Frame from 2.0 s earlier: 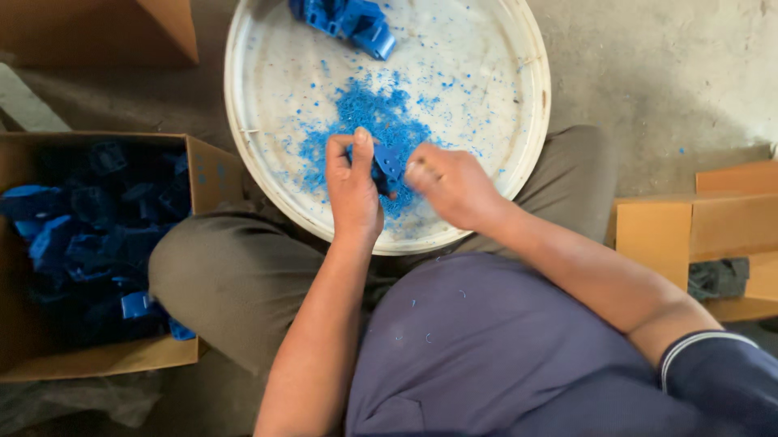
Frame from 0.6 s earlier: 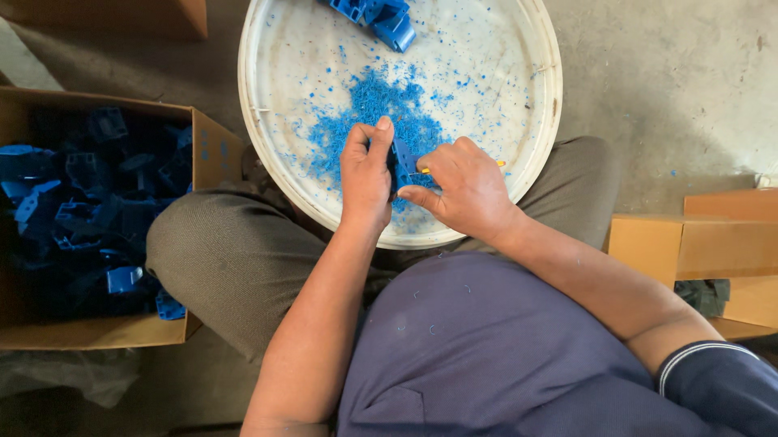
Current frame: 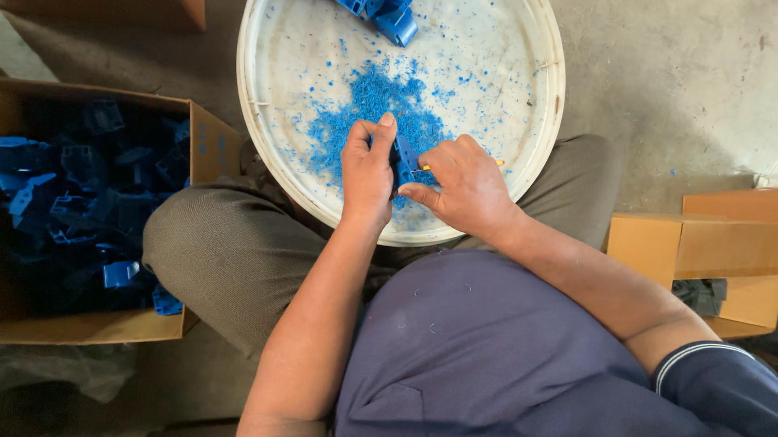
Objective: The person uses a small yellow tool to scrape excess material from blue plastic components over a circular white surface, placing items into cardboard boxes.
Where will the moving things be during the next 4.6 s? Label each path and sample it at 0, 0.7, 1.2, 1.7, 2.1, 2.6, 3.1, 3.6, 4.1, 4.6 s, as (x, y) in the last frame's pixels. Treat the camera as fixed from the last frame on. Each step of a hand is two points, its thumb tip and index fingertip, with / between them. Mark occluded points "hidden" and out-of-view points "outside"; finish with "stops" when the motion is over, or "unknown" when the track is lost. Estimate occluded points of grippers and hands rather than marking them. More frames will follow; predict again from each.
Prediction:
yellow utility knife: (440, 166) (442, 160) (441, 175) (438, 194) (428, 164) (431, 211) (406, 191) (390, 207) (409, 196) (419, 163)
blue plastic housing: (405, 161) (404, 157) (400, 168) (392, 166) (408, 176) (357, 152) (373, 170) (373, 175) (371, 177) (389, 141)
left hand: (387, 119)/(386, 142) (389, 126)/(392, 134) (373, 113)/(379, 148) (355, 115)/(375, 137) (399, 135)/(391, 145) (329, 130)/(357, 138) (361, 140)/(353, 152) (360, 144)/(353, 152) (362, 145)/(356, 151) (382, 148)/(372, 108)
right hand: (402, 195)/(422, 167) (409, 190)/(435, 168) (404, 201)/(431, 179) (401, 211)/(434, 204) (408, 166)/(422, 168) (423, 182)/(403, 183) (412, 207)/(412, 198) (394, 219)/(400, 223) (415, 216)/(414, 212) (420, 182)/(402, 173)

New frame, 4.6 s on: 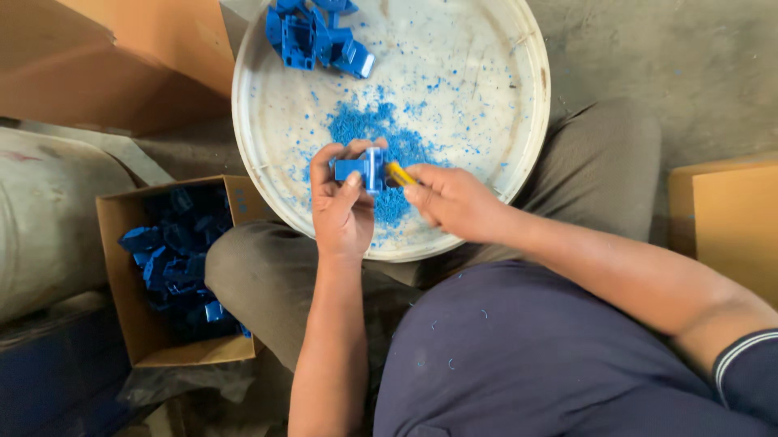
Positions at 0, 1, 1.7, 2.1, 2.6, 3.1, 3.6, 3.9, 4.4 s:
yellow utility knife: (405, 177) (397, 213) (400, 209) (411, 197) (420, 175) (428, 195) (424, 204) (423, 204) (417, 195)
blue plastic housing: (362, 171) (368, 196) (371, 194) (372, 194) (385, 185) (387, 197) (395, 203) (394, 202) (391, 193)
left hand: (357, 179)/(339, 149) (347, 180)/(348, 186) (348, 177)/(346, 187) (349, 178)/(348, 188) (330, 176)/(370, 156) (423, 228)/(398, 178) (423, 226)/(410, 186) (423, 224)/(410, 186) (429, 203)/(403, 177)
right hand: (406, 196)/(395, 190) (404, 220)/(397, 232) (412, 222)/(414, 209) (420, 213)/(426, 206) (405, 180)/(408, 194) (438, 200)/(422, 183) (432, 211)/(429, 194) (432, 211)/(430, 194) (433, 204)/(422, 184)

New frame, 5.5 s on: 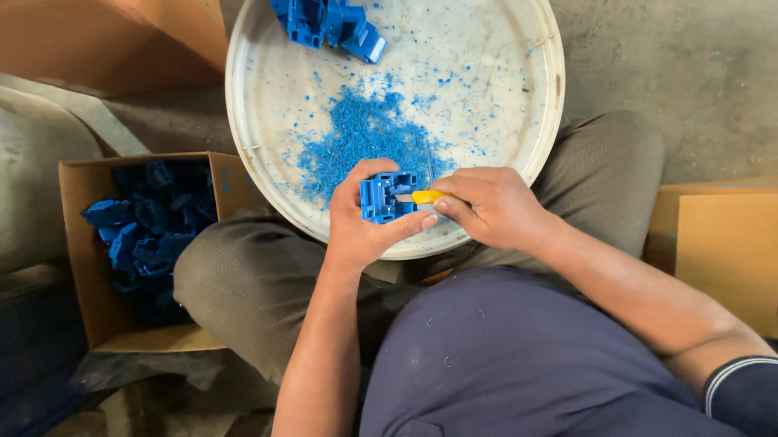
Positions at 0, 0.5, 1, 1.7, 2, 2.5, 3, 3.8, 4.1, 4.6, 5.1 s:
left hand: (430, 219)/(397, 174) (432, 220)/(404, 179) (416, 206)/(395, 175) (416, 208)/(403, 179) (417, 207)/(403, 177) (422, 210)/(400, 184) (434, 205)/(400, 183) (435, 212)/(406, 183) (434, 199)/(402, 172) (439, 211)/(401, 171) (438, 208)/(400, 170)
right hand: (438, 206)/(432, 192) (434, 208)/(432, 192) (438, 195)/(437, 193) (435, 197)/(441, 195) (434, 197)/(437, 193) (433, 205)/(428, 187) (442, 201)/(420, 177) (437, 201)/(435, 203) (435, 193)/(427, 193) (442, 203)/(431, 181) (451, 198)/(429, 179)

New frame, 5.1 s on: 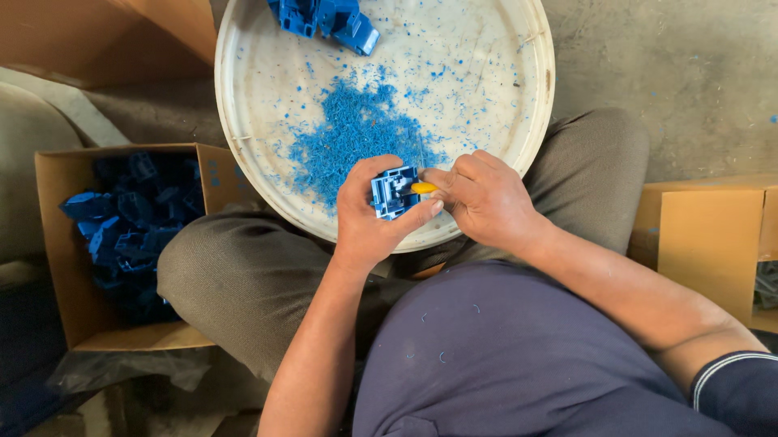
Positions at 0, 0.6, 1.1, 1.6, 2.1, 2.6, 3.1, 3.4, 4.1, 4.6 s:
yellow utility knife: (425, 188) (421, 190) (422, 205) (420, 211) (427, 207) (425, 199) (425, 203) (425, 210) (434, 206) (447, 167)
left hand: (435, 205)/(398, 166) (432, 202)/(395, 164) (425, 222)/(411, 187) (418, 226)/(410, 187) (421, 228)/(412, 185) (432, 215)/(407, 179) (431, 226)/(412, 185) (429, 227)/(415, 187) (431, 229)/(412, 185) (433, 214)/(387, 167)
right hand: (448, 197)/(426, 176) (439, 199)/(424, 183) (430, 209)/(434, 207) (430, 219)/(428, 205) (433, 219)/(431, 195) (437, 209)/(428, 190) (434, 210)/(432, 198) (434, 217)/(436, 207) (439, 213)/(439, 206) (448, 179)/(436, 178)

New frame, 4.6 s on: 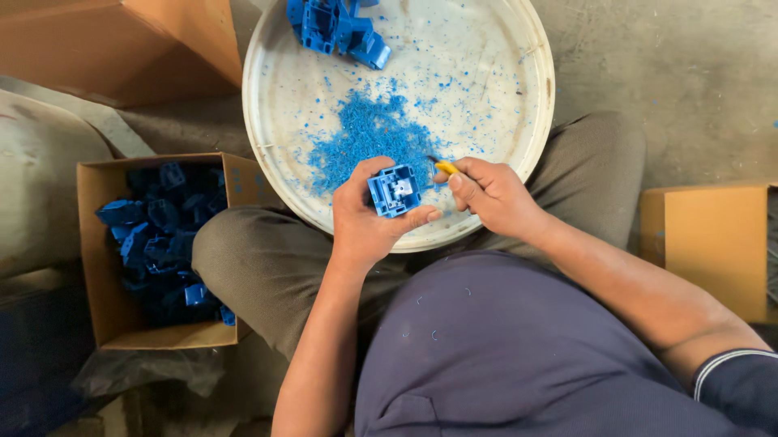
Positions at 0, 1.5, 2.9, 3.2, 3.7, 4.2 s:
yellow utility knife: (450, 170) (433, 202) (437, 179) (443, 157) (444, 151) (429, 54)
blue plastic housing: (394, 191) (404, 204) (411, 184) (418, 184) (419, 180) (156, 192)
left hand: (436, 212)/(393, 169) (441, 224)/(405, 177) (415, 199)/(404, 159) (433, 197)/(412, 176) (429, 196)/(414, 177) (172, 206)/(157, 202)
right hand: (451, 180)/(440, 180) (439, 208)/(437, 197) (424, 206)/(429, 179) (433, 165)/(421, 170) (433, 165)/(432, 176) (409, 77)/(413, 62)

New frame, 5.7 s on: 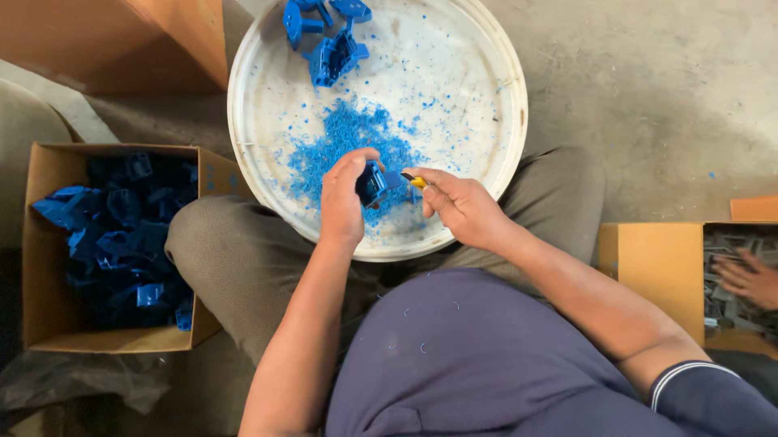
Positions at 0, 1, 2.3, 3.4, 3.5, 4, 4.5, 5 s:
yellow utility knife: (421, 183) (401, 189) (403, 212) (407, 205) (408, 197) (412, 177) (409, 183) (405, 191)
blue plastic housing: (373, 185) (385, 200) (386, 203) (385, 192) (384, 188) (386, 190) stops
left hand: (359, 158)/(374, 155) (375, 170)/(374, 160) (378, 171)/(376, 169) (374, 160)/(371, 155) (372, 158)/(369, 152) (365, 159)/(382, 175) (368, 160)/(373, 181) (372, 160)/(376, 184)
right hand: (428, 190)/(412, 173) (376, 231)/(398, 194) (375, 228)/(405, 215) (377, 219)/(412, 209) (379, 212)/(411, 202) (381, 214)/(411, 181) (378, 226)/(412, 191) (376, 222)/(413, 199)

